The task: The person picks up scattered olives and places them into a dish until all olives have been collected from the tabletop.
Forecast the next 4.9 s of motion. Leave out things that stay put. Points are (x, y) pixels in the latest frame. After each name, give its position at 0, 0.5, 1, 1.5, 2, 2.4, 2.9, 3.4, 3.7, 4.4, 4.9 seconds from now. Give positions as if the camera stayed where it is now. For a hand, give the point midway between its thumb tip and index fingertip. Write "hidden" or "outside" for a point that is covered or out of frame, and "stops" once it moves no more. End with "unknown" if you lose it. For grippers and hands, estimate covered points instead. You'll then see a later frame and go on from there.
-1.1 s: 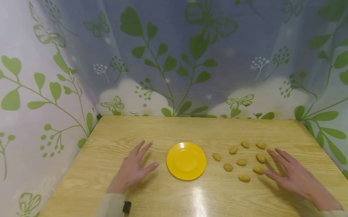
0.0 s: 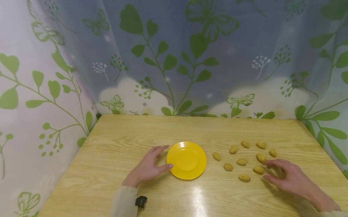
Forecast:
yellow-green olive: (259, 170) (259, 170) (259, 170) (259, 170) (260, 169) (261, 169) (258, 169) (253, 166) (249, 163) (237, 161) (227, 160)
right hand: (258, 167) (255, 167) (254, 167) (254, 167) (255, 168) (256, 167) (254, 165) (250, 164) (246, 162) (234, 159) (224, 159)

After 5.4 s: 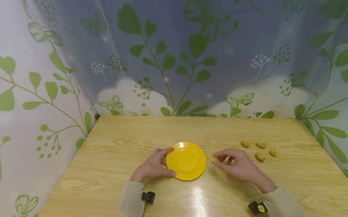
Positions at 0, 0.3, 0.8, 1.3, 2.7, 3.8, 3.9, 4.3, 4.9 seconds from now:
yellow-green olive: (214, 160) (207, 161) (199, 163) (193, 166) (190, 168) stops
right hand: (212, 158) (206, 159) (198, 161) (192, 164) (188, 166) (194, 163) (195, 162) (202, 160) (213, 158)

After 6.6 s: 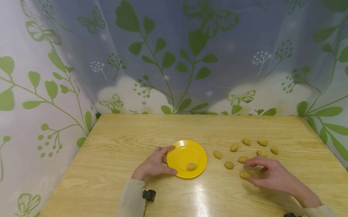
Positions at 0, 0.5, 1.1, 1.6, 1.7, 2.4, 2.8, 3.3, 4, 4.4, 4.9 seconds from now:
yellow-green olive: (245, 176) (245, 176) (245, 176) (245, 176) (245, 176) (246, 173) (244, 168) (235, 161) (220, 158) (215, 156) (207, 153)
right hand: (242, 170) (244, 173) (243, 174) (242, 173) (242, 173) (244, 171) (241, 166) (232, 160) (218, 157) (213, 155) (207, 152)

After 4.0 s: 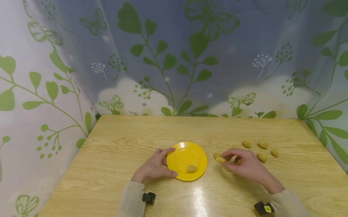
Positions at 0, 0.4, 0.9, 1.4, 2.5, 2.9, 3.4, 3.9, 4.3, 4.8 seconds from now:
yellow-green olive: (221, 160) (215, 158) (207, 155) (201, 153) (189, 148) stops
right hand: (219, 159) (213, 157) (207, 154) (200, 153) (188, 148) (187, 148) (187, 148) (190, 149) (194, 149) (204, 149)

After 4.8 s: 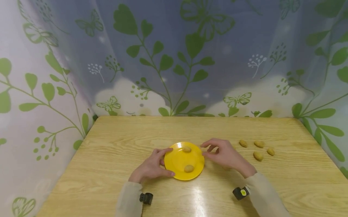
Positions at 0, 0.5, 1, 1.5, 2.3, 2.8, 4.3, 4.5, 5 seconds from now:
yellow-green olive: hidden (227, 167) (227, 167) (227, 167) (227, 167) (227, 168) (225, 166) (223, 166) (216, 163)
right hand: (201, 149) (209, 149) (217, 152) (223, 158) (224, 163) (224, 165) (222, 163) (221, 163) (214, 161)

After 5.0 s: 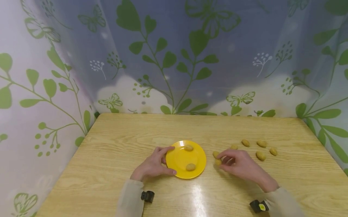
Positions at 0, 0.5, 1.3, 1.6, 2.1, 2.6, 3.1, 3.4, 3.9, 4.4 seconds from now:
yellow-green olive: (218, 163) (209, 160) (195, 160) (192, 162) (186, 164) (183, 166) stops
right hand: (216, 161) (208, 158) (194, 159) (190, 160) (186, 162) (183, 163) (182, 165) (183, 166) (183, 165) (185, 164)

